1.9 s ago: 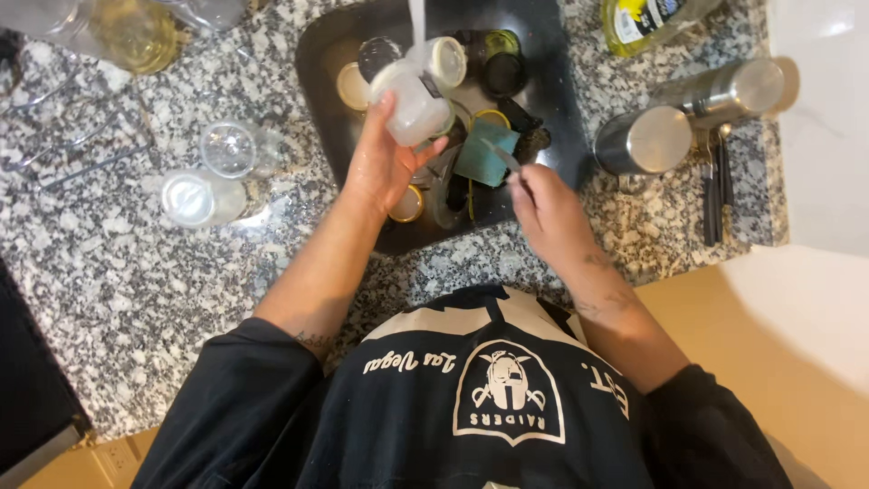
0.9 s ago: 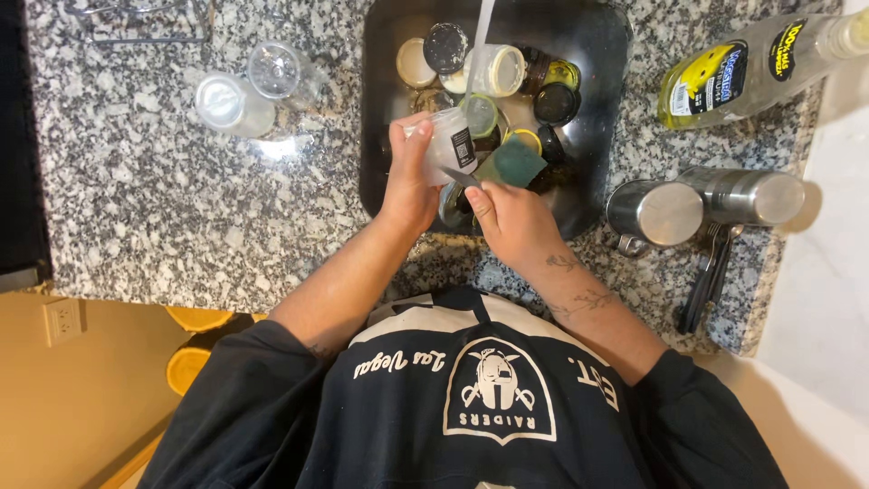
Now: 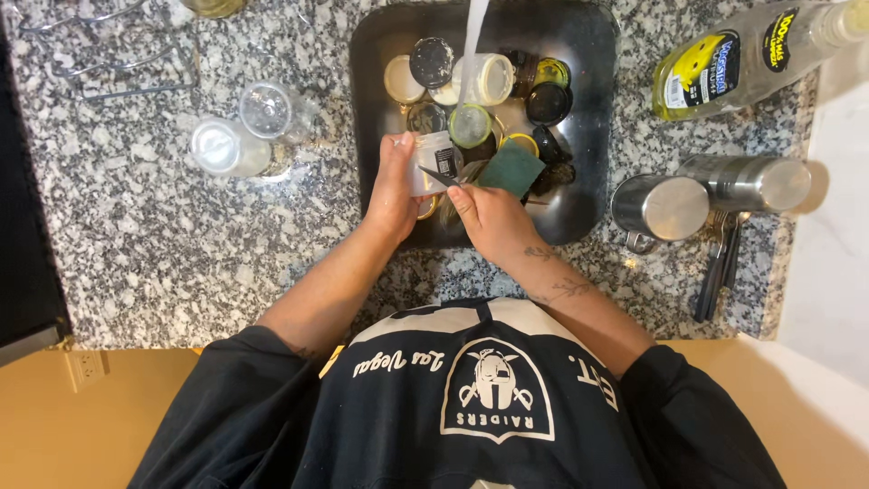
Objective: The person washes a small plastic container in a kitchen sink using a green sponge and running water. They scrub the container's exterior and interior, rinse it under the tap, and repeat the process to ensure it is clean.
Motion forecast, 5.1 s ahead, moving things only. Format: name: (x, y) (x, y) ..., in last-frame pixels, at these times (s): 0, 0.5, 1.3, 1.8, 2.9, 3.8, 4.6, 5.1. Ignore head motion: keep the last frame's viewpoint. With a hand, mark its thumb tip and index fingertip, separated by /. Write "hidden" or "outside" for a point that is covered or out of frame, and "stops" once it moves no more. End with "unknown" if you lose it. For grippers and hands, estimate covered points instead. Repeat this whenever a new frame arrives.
small translucent plastic jar with label: (432, 163) (438, 161) (453, 176) (446, 181) (454, 119) (446, 129) (439, 130) (436, 129)
knife with wooden handle: (443, 178) (485, 174) (473, 156) hidden (480, 107) (461, 113) (461, 115) (451, 129)
left hand: (407, 135)/(416, 143) (417, 127)/(437, 135) (438, 137)/(448, 148) (438, 143)/(447, 153) (443, 82)/(455, 84) (433, 95)/(442, 100) (420, 94)/(438, 114) (423, 94)/(432, 112)
right hand: (452, 189)/(461, 211) (493, 176)/(476, 199) (438, 209)/(486, 168) (433, 215)/(479, 182) (437, 159)/(487, 123) (433, 164)/(481, 137) (424, 162)/(474, 134) (428, 160)/(474, 139)

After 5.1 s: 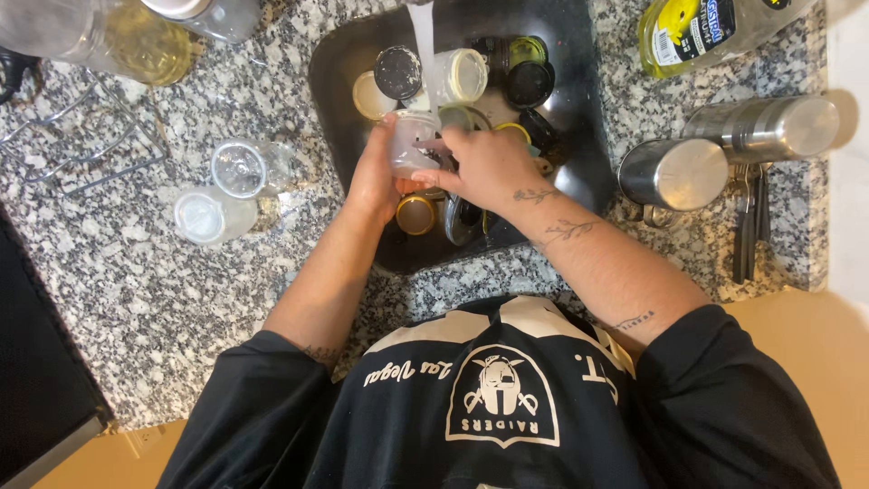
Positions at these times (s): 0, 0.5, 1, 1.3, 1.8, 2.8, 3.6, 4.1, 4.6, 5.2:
small translucent plastic jar with label: (417, 144) (420, 147) (423, 141) (421, 164) (413, 173) (402, 170) (394, 169) (400, 163) (410, 121) (410, 164)
knife with wooden handle: (432, 144) (440, 129) (452, 117) (441, 147) (439, 146) (423, 162) (420, 186) (425, 158) (458, 106) (457, 117)
left hand: (395, 113)/(410, 126) (400, 112)/(412, 116) (401, 113)/(425, 123) (384, 142)/(422, 151) (375, 151)/(413, 156) (367, 148)/(413, 148) (369, 153)/(391, 155) (370, 149)/(377, 152) (412, 110)/(388, 95) (407, 157)/(381, 151)
right hand: (415, 182)/(457, 148) (423, 179)/(460, 143) (428, 174)/(463, 133) (425, 200)/(457, 159) (422, 216)/(451, 161) (415, 200)/(444, 168) (416, 193)/(437, 180) (414, 189)/(439, 160) (479, 113)/(485, 118) (468, 127)/(462, 102)

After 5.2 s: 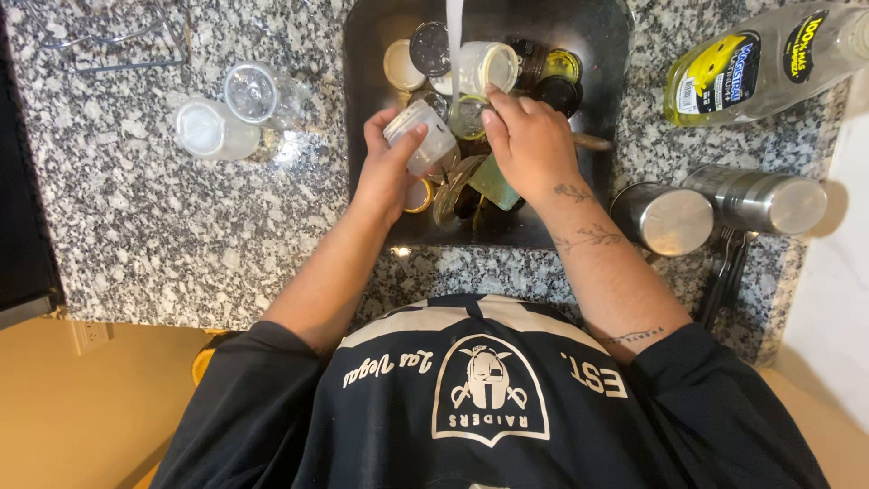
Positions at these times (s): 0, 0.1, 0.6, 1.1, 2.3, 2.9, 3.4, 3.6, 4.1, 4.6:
small translucent plastic jar with label: (421, 136) (419, 138) (412, 137) (429, 130) (434, 131) (416, 130) (438, 172) (438, 183) (445, 186) (446, 182)
knife with wooden handle: (478, 102) (471, 105) (464, 91) (462, 127) (447, 139) (469, 82) (476, 161) (469, 171) (468, 184) (476, 171)
left hand: (419, 127)/(397, 115) (415, 129)/(395, 121) (399, 125)/(396, 119) (402, 115)/(412, 109) (395, 120)/(416, 101) (419, 149)/(389, 107) (434, 193)/(410, 143) (427, 202)/(429, 132) (428, 194)/(436, 143) (428, 192)/(439, 140)
right hand: (485, 114)/(486, 89) (467, 111)/(481, 106) (467, 89)/(476, 106) (474, 137)/(466, 124) (464, 140)/(476, 150) (476, 86)/(477, 111) (433, 199)/(481, 192) (420, 231)/(482, 199) (431, 213)/(481, 201) (432, 211)/(484, 196)

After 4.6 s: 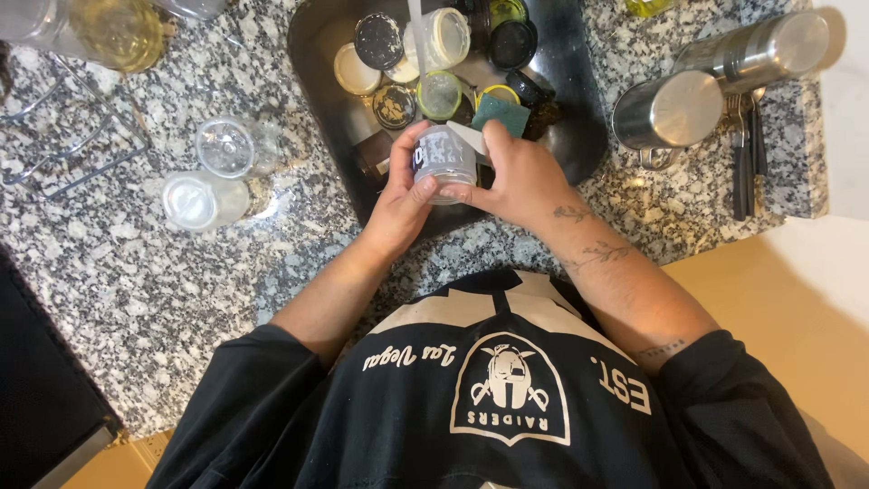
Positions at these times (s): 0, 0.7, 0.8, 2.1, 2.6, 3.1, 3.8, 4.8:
knife with wooden handle: (470, 137) (467, 137) (462, 159) (461, 153) (465, 142) (463, 144) (458, 152) (468, 158)
left hand: (432, 177)/(420, 124) (428, 176)/(420, 125) (428, 176)/(419, 125) (430, 180)/(421, 125) (442, 184)/(426, 122) (442, 194)/(426, 130) (449, 198)/(431, 129) (466, 199)/(441, 127)
right hand: (443, 193)/(486, 159) (441, 193)/(486, 161) (442, 196)/(483, 171) (451, 196)/(483, 160) (456, 198)/(489, 156) (447, 206)/(482, 157) (451, 203)/(482, 162) (464, 203)/(493, 161)

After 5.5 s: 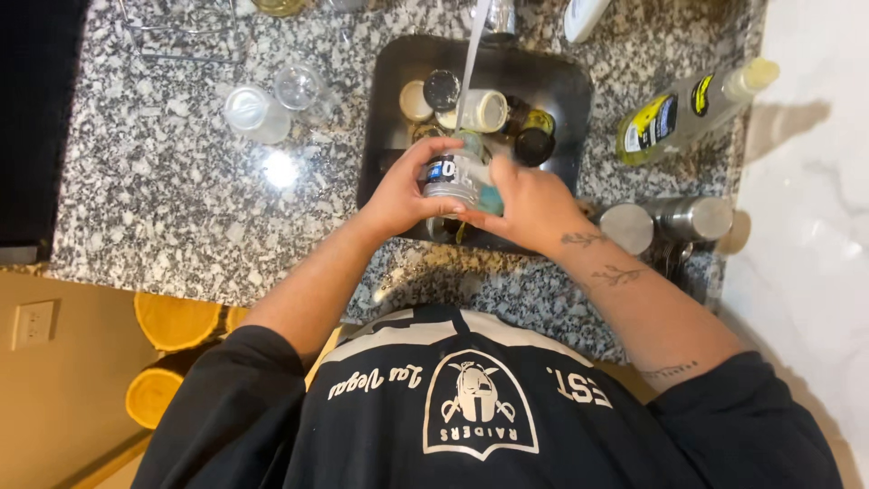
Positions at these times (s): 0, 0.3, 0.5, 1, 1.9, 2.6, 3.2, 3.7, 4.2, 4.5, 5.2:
small translucent plastic jar with label: (454, 181) (468, 167) (472, 165) (471, 165) (464, 178) (464, 177) (464, 172) (464, 180) (466, 178) (466, 175) (455, 115)
knife with wooden handle: (478, 170) (488, 168) (498, 141) (488, 164) (483, 159) (484, 155) (491, 146) (480, 164) (482, 164) (491, 154) (512, 125)
left hand: (468, 214)/(460, 142) (481, 205)/(467, 134) (487, 199)/(472, 128) (484, 199)/(467, 131) (476, 208)/(460, 144) (482, 212)/(465, 149) (486, 206)/(457, 136) (486, 213)/(442, 121) (489, 212)/(449, 115) (492, 212)/(452, 121) (473, 148)/(445, 89)
right hand: (459, 216)/(499, 182) (485, 208)/(512, 168) (489, 202)/(519, 149) (485, 194)/(513, 160) (479, 211)/(504, 160) (478, 214)/(502, 163) (479, 213)/(514, 156) (477, 218)/(505, 169) (473, 214)/(506, 166) (476, 218)/(509, 159) (520, 140)/(515, 162)

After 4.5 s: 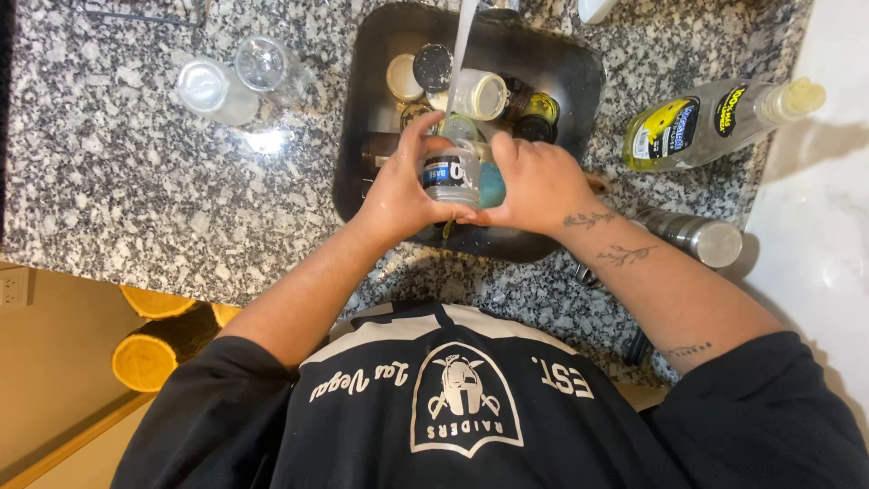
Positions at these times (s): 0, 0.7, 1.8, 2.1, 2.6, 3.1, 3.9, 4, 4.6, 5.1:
small translucent plastic jar with label: (451, 178) (443, 105) (446, 129) (444, 130) (446, 131) (446, 133) (439, 147) stops
knife with wooden handle: (482, 151) (507, 121) (473, 120) (457, 136) (472, 130) (461, 132) (452, 141) (452, 143) (450, 150) (461, 140)
left hand: (477, 221)/(439, 114) (462, 144)/(432, 73) (460, 156)/(436, 99) (460, 157)/(434, 99) (461, 158)/(437, 100) (462, 161)/(438, 104) (452, 173)/(439, 103) (452, 173)/(439, 103) (460, 179)/(450, 102) (463, 186)/(440, 102)
right hand: (461, 222)/(503, 157) (516, 140)/(509, 164) (482, 133)/(484, 150) (471, 143)/(474, 156) (479, 139)/(484, 153) (475, 139)/(479, 154) (467, 147)/(471, 162) (466, 149)/(469, 166) (463, 154)/(473, 164) (474, 152)/(476, 165)

